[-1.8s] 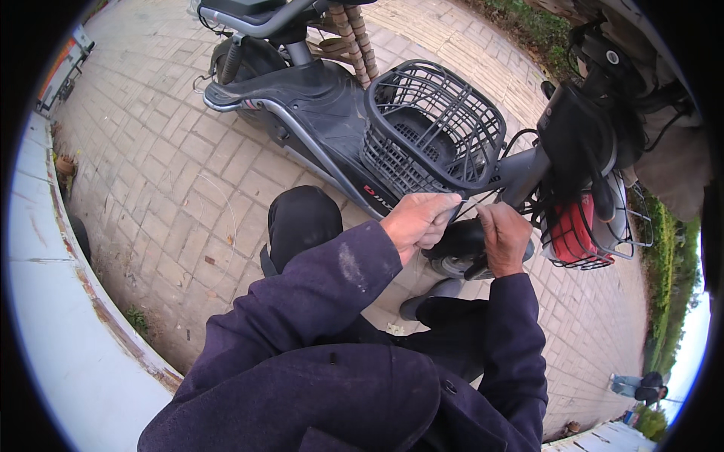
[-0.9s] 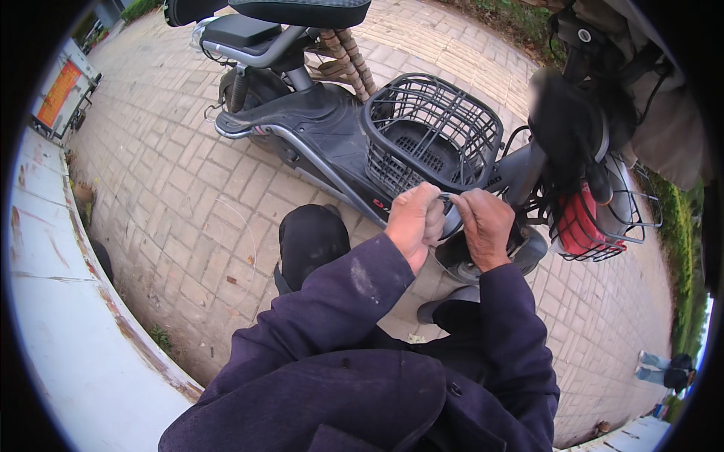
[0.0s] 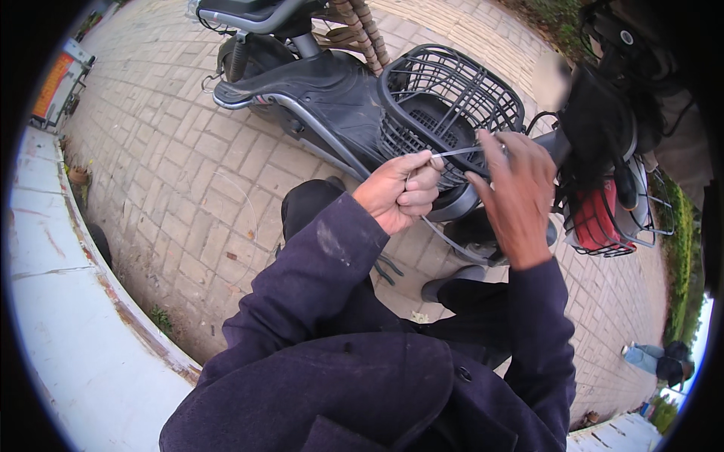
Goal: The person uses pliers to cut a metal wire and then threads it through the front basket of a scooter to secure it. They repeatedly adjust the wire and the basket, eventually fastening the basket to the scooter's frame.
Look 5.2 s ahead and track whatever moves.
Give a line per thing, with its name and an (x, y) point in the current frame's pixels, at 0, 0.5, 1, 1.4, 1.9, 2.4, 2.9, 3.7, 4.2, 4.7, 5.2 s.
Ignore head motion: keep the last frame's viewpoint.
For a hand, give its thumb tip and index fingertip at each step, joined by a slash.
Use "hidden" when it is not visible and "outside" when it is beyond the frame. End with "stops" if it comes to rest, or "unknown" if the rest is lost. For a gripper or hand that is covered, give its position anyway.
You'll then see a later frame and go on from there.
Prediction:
thin silver metal wire: (409, 201) (396, 200) (391, 203) (395, 225) (385, 209) (395, 229) (382, 221) (325, 179) (388, 113) (448, 110) (440, 118)
black lidded scooter basket: (446, 116) (446, 116) (446, 116) (446, 116) (446, 116) (446, 116) (446, 116) (443, 120) (449, 124) (456, 122) (461, 128)
left hand: (423, 150)/(436, 164) (399, 137)/(399, 169) (379, 134)/(385, 172) (415, 158)/(397, 191) (378, 138)/(378, 175) (429, 163)/(402, 195) (405, 161)/(383, 192) (330, 133)/(332, 149) (415, 64)/(430, 78) (468, 87)/(472, 94) (470, 101)/(471, 109)
right hand: (477, 178)/(488, 151) (456, 245)/(450, 234) (445, 257)/(435, 238) (466, 266)/(452, 249) (453, 259)/(442, 240) (454, 271)/(432, 254) (447, 256)/(424, 239) (448, 92)/(438, 60) (555, 92)/(567, 65) (578, 107)/(588, 85) (568, 132)/(569, 123)

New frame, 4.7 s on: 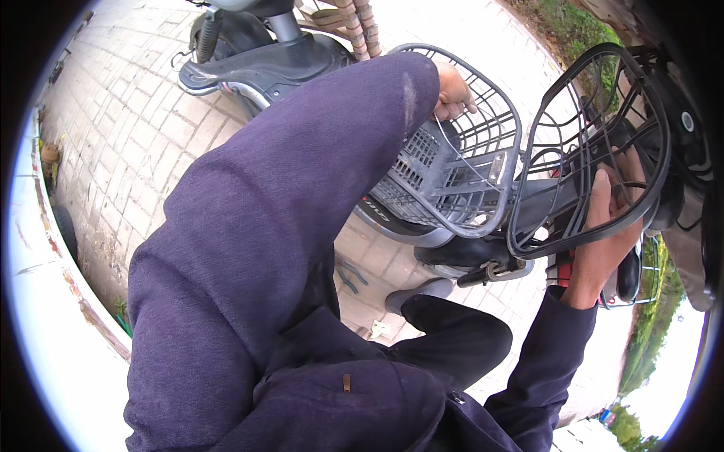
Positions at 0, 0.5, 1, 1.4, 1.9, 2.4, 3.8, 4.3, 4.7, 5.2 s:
thin silver metal wire: (441, 127) (431, 133) (423, 146) (422, 143) (443, 133) (447, 134) (425, 134) (437, 130) (444, 132) (436, 139)
left hand: (471, 103)/(474, 112) (470, 119)/(469, 128) (470, 124)/(466, 134) (461, 120)/(459, 129) (452, 92)/(456, 95) (455, 92)/(457, 97) (468, 119)/(465, 125) (469, 127)/(462, 131) (479, 137)/(468, 142) (464, 133)/(463, 136)
right hand: (605, 173)/(622, 147) (582, 193)/(585, 179) (493, 212)/(488, 198) (492, 208)/(488, 191) (496, 205)/(489, 191) (494, 206)/(492, 189) (492, 208)/(488, 194) (487, 208)/(484, 193) (486, 212)/(486, 195) (490, 217)/(504, 209)

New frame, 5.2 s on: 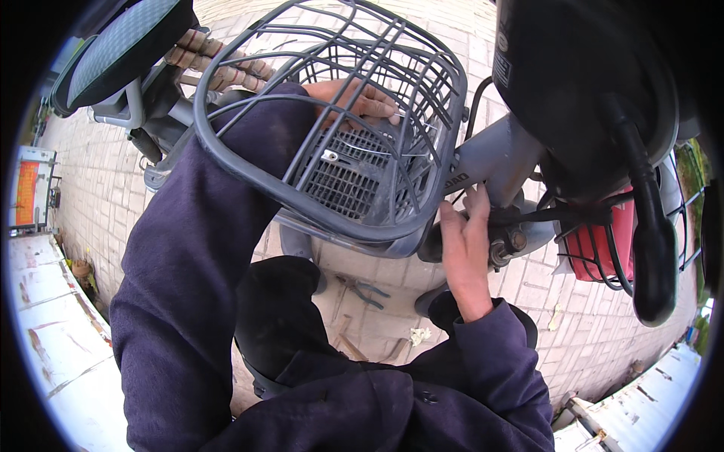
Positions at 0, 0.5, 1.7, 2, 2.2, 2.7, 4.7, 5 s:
thin silver metal wire: (353, 144) (352, 126) (362, 140) (354, 138) (349, 134) (357, 141) (299, 153) (268, 188)
black lidded scooter basket: (356, 153) (356, 153) (349, 146) (348, 140) (345, 143) (350, 148) (312, 157) (291, 180)
left hand: (385, 118)/(392, 119) (383, 114)/(388, 109) (394, 109)/(396, 120) (394, 107)/(384, 117) (374, 120)/(382, 117) (393, 116)/(390, 120) (258, 166)/(267, 147) (214, 237)/(202, 212)
right hand: (450, 204)/(475, 182) (439, 207)/(476, 184) (426, 180)/(434, 169) (416, 174)/(426, 162) (416, 186)/(423, 169) (417, 198)/(426, 190) (355, 222)/(352, 220) (329, 262)/(323, 257)

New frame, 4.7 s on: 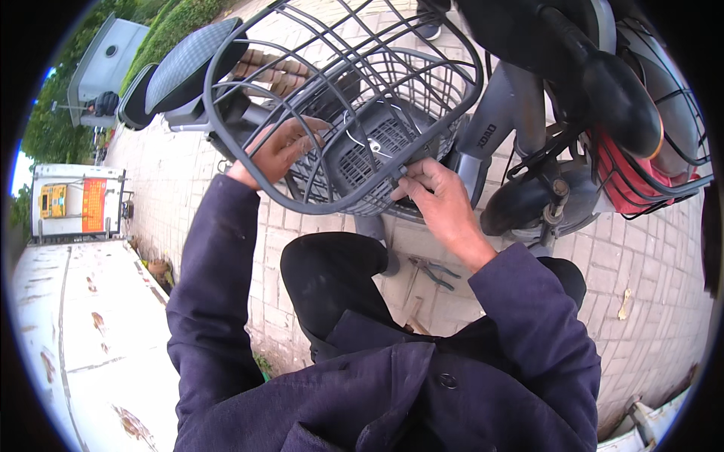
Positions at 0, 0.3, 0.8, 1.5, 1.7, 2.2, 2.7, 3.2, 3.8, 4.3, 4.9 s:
thin silver metal wire: (353, 127) (331, 156) (331, 163) (333, 152) (330, 150) (343, 143) (350, 147) (366, 160) (365, 151) stops
black lidded scooter basket: (368, 133) (351, 159) (355, 163) (356, 152) (356, 151) (353, 152) (354, 151) (353, 151) (357, 150) (347, 153) (346, 153)
left hand: (321, 138)/(328, 127) (288, 202)/(278, 183) (343, 252)/(349, 238) (377, 197)/(386, 197) (379, 196)/(388, 194) (380, 199)/(391, 195) (377, 196)/(391, 201) (375, 196)/(391, 195) (377, 194)/(382, 219) (379, 201)/(392, 203) (367, 192)/(379, 196)
right hand: (405, 178)/(405, 179) (387, 216)/(382, 213) (375, 214)/(376, 216) (410, 177)/(415, 183) (405, 174)/(407, 181) (401, 204)/(403, 213) (400, 227)/(406, 235) (409, 265)/(420, 271) (414, 256)/(426, 260) (411, 200)/(414, 184) (379, 187)/(385, 170)

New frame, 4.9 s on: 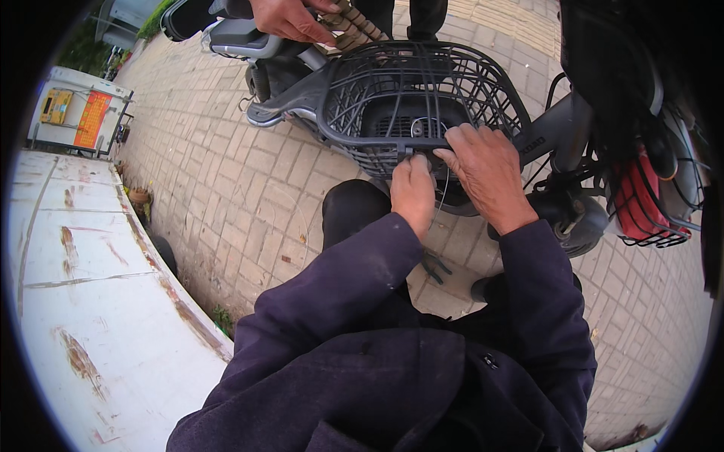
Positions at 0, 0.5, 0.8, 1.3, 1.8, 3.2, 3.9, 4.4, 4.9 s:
thin silver metal wire: (427, 122) (419, 153) (417, 151) (436, 144) (439, 149) (486, 127) stops
black lidded scooter basket: (423, 113) (425, 115) (429, 114) (427, 112) (428, 112) (446, 99) (447, 98) (438, 100) (424, 99)
left hand: (419, 158)/(427, 166) (425, 193)/(428, 214) (419, 193)/(421, 213) (418, 163)/(426, 163) (415, 163)/(428, 168) (458, 138)/(468, 145) (458, 138)/(470, 154) (459, 136)/(472, 151) (465, 136)/(481, 145)
right hand: (443, 153)/(453, 140) (446, 149)/(461, 142) (458, 145)/(469, 133) (464, 163)/(454, 171) (473, 164)/(472, 158) (523, 155)/(523, 154) (517, 156)/(528, 176) (509, 146)/(524, 175) (516, 147)/(524, 169)

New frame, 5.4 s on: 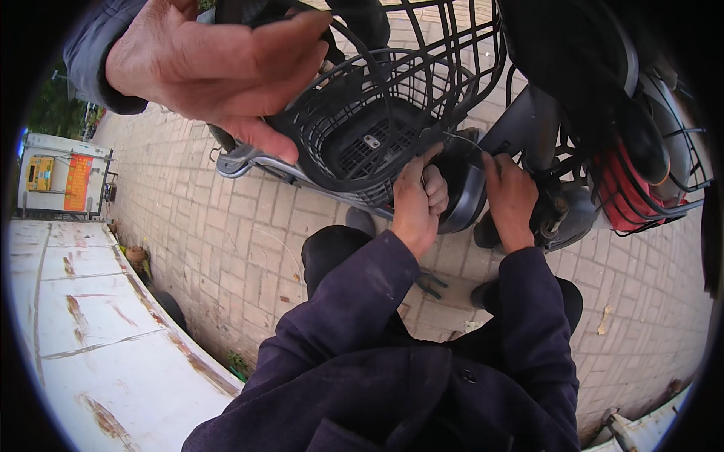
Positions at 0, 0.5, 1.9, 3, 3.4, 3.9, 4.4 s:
thin silver metal wire: (441, 133) (439, 135) (440, 146) (416, 134) (403, 131) (400, 134) (394, 132)
black lidded scooter basket: (371, 127) (374, 127) (337, 148) (350, 148) (338, 150) (298, 163) (315, 156)
left hand: (422, 155)/(442, 149) (421, 153)/(440, 144) (422, 133)/(428, 128) (430, 133)/(437, 142) (414, 144)/(434, 152) (357, 247)/(388, 238) (382, 162)/(376, 143)
right hand: (487, 155)/(497, 172) (490, 155)/(499, 172) (504, 157)/(506, 160) (447, 110)/(446, 93) (441, 89)/(457, 94) (441, 101)/(452, 101) (436, 118)/(430, 103)

